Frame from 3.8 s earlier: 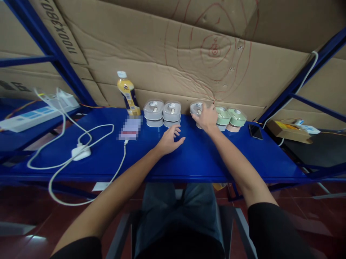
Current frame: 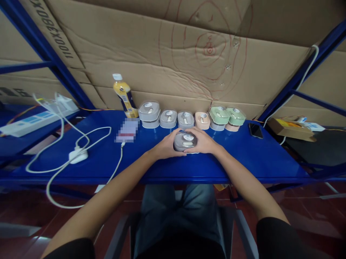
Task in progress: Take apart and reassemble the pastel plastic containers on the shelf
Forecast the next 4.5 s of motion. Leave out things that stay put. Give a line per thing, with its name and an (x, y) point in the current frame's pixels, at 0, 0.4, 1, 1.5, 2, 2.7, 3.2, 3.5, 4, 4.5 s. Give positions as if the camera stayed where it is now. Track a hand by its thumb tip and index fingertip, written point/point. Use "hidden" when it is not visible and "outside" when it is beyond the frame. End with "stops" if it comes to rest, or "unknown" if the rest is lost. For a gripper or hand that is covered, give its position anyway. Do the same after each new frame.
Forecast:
gray plastic container: (186, 142) (187, 142) (184, 138) (187, 142) (187, 142) (202, 110) (202, 113) stops
gray plastic container: (168, 119) (168, 119) (168, 119) (168, 119) (168, 119) (166, 118) (165, 132) (174, 139) (187, 142) (186, 140)
left hand: (186, 156)/(183, 128) (185, 152)/(189, 143) (182, 145)/(182, 130) (188, 155)/(184, 127) (188, 155)/(183, 127) (177, 131)/(177, 117) (176, 136)/(170, 126) (179, 147)/(177, 131) (187, 156)/(183, 128) (183, 145)/(184, 141)
right hand: (184, 153)/(182, 132) (200, 131)/(200, 123) (198, 138)/(198, 122) (186, 153)/(182, 132) (185, 153)/(182, 133) (194, 112)/(207, 104) (189, 110)/(201, 107) (179, 124)/(185, 117) (183, 151)/(183, 130) (202, 137)/(203, 128)

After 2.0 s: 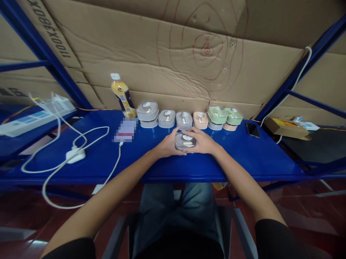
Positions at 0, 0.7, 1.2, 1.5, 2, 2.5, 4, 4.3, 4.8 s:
gray plastic container: (185, 141) (200, 110) (200, 113) stops
gray plastic container: (167, 119) (167, 118) (166, 130) (174, 138) (185, 140) (184, 139) (184, 143) (179, 141) (163, 129)
left hand: (186, 155)/(182, 126) (176, 130)/(175, 117) (174, 136)/(168, 126) (177, 146)/(176, 131) (186, 155)/(181, 128) (182, 145)/(182, 141) (184, 155)/(183, 130) (180, 152)/(178, 131) (167, 138)/(156, 125)
right hand: (184, 152)/(180, 132) (193, 112)/(205, 104) (188, 110)/(199, 107) (177, 123)/(183, 117) (182, 150)/(181, 130) (200, 136)/(201, 127) (180, 153)/(178, 135) (176, 152)/(178, 131) (180, 140)/(181, 131)

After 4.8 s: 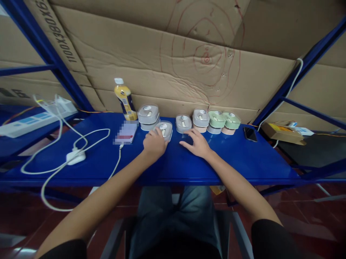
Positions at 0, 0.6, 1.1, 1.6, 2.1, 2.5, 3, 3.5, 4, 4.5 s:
gray plastic container: (164, 132) (168, 122) stops
gray plastic container: (148, 114) (150, 113) (183, 131) (187, 145) (183, 141) (168, 138) (187, 144) (188, 147) (187, 146) (179, 116)
left hand: (167, 141)/(157, 128) (159, 117)/(143, 106) (180, 141)/(181, 123) (185, 159)/(183, 131) (180, 148)/(182, 142) (168, 145)/(168, 136) (186, 156)/(185, 133) (186, 160)/(186, 133) (185, 158)/(187, 135) (181, 123)/(169, 111)
right hand: (180, 143)/(181, 134) (183, 141)/(184, 136) (188, 141)/(195, 120) (185, 153)/(185, 136) (208, 141)/(209, 132) (209, 149)/(209, 134) (194, 152)/(191, 133) (185, 157)/(183, 137) (185, 155)/(185, 135) (197, 133)/(195, 131)

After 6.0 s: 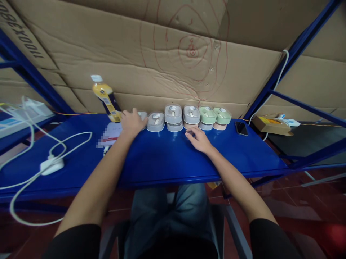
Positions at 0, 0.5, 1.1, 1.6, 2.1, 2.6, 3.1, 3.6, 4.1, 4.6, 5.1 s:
gray plastic container: (175, 127) (175, 127) (175, 127) (175, 127) (175, 127) (175, 127) (175, 127) (175, 127) (175, 127) (173, 127) (160, 127)
gray plastic container: (191, 114) (191, 114) (191, 114) (191, 114) (191, 114) (191, 114) (191, 114) (191, 114) (191, 114) (191, 115) (178, 115)
gray plastic container: (156, 122) (156, 122) (156, 122) (156, 122) (156, 122) (156, 122) (156, 122) (156, 122) (156, 122) (161, 126) (144, 127)
gray plastic container: (174, 114) (174, 114) (174, 114) (174, 114) (174, 114) (174, 114) (174, 114) (174, 114) (174, 114) (175, 114) (160, 114)
gray plastic container: (139, 119) (138, 120) (177, 145) (177, 146) (171, 137) (176, 142) (177, 143) (178, 144) (148, 111) (157, 113) (142, 113)
peach plastic container: (189, 126) (189, 126) (189, 126) (189, 126) (189, 126) (189, 126) (189, 126) (189, 126) (189, 126) (190, 127) (178, 127)
green plastic container: (208, 115) (208, 115) (208, 115) (208, 115) (208, 115) (208, 115) (208, 115) (208, 115) (208, 115) (207, 115) (194, 115)
gray plastic container: (206, 127) (206, 127) (206, 127) (206, 127) (206, 127) (206, 127) (206, 127) (206, 127) (206, 127) (205, 127) (194, 127)
green plastic container: (223, 116) (223, 116) (223, 116) (223, 116) (223, 116) (223, 116) (223, 116) (223, 116) (223, 116) (222, 116) (210, 116)
peach plastic container: (220, 127) (220, 127) (220, 127) (220, 127) (220, 127) (220, 127) (220, 127) (220, 127) (220, 127) (219, 127) (208, 127)
left hand: (147, 117)/(136, 112) (146, 122)/(133, 116) (173, 156)/(179, 133) (174, 158)/(173, 131) (168, 145)/(171, 140) (173, 152)/(170, 130) (177, 156)/(174, 129) (177, 157)/(175, 132) (157, 122)/(138, 108) (162, 113)/(151, 109) (141, 110)/(135, 108)
right hand: (185, 133)/(185, 133) (184, 134)/(185, 134) (177, 159)/(177, 129) (181, 146)/(182, 132) (191, 133)/(195, 124) (184, 147)/(184, 128) (177, 156)/(175, 133) (179, 158)/(176, 134) (218, 116)/(219, 113) (234, 111)/(225, 112) (215, 115)/(214, 112)

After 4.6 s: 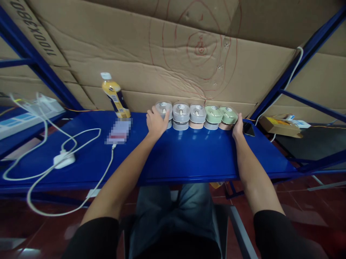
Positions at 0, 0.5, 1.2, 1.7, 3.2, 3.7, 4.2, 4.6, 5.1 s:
gray plastic container: (181, 125) (167, 126) (161, 125) stops
gray plastic container: (197, 114) (184, 113) (179, 112) stops
gray plastic container: (168, 124) (151, 124) (143, 124) stops
gray plastic container: (181, 112) (167, 112) (162, 112) stops
gray plastic container: (164, 111) (149, 110) (144, 110) stops
peach plastic container: (196, 126) (184, 125) (180, 125) stops
green plastic container: (214, 114) (201, 114) (195, 113) stops
gray plastic container: (211, 126) (199, 126) (195, 126) stops
green plastic container: (229, 116) (216, 115) (214, 112) (187, 123) (175, 134) (167, 132) (180, 141) (182, 143) (182, 145)
peach plastic container: (225, 127) (214, 126) (210, 121) stops
left hand: (168, 111)/(157, 107) (148, 108)/(141, 106) (152, 109)/(141, 99) (178, 140)/(175, 116) (174, 141)/(175, 137) (169, 139)/(167, 133) (181, 155)/(179, 129) (181, 158)/(180, 127) (182, 159)/(183, 129)
right hand: (241, 111)/(231, 112) (221, 114)/(220, 111) (210, 118)/(224, 109) (197, 135)/(197, 114) (200, 138)/(199, 126) (201, 145)/(198, 128) (184, 153)/(180, 131) stops

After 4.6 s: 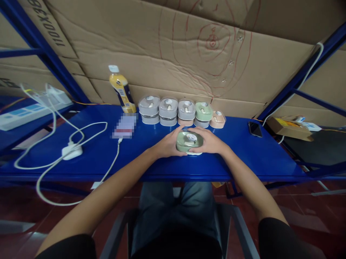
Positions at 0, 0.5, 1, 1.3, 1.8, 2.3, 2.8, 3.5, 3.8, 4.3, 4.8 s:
green plastic container: (190, 141) (190, 142) (188, 143) (187, 144) (238, 138) (231, 120) stops
peach plastic container: (218, 119) (218, 119) (218, 119) (218, 119) (218, 119) (218, 119) (216, 121) (187, 141) (186, 140) (181, 130) (187, 139)
left hand: (186, 156)/(186, 125) (187, 156)/(189, 126) (187, 157)/(188, 128) (185, 158)/(187, 129) (187, 152)/(187, 131) (186, 150)/(186, 131) (186, 149)/(186, 132) (187, 155)/(186, 127) (186, 150)/(185, 128) (181, 137)/(181, 133) (187, 148)/(183, 126)
right hand: (189, 152)/(185, 130) (191, 153)/(187, 131) (188, 154)/(186, 131) (189, 159)/(188, 136) (235, 144)/(245, 134) (226, 127)/(242, 117) (217, 134)/(218, 121) (185, 153)/(187, 129) (193, 139)/(195, 124) (203, 133)/(207, 124) (195, 144)/(196, 126)

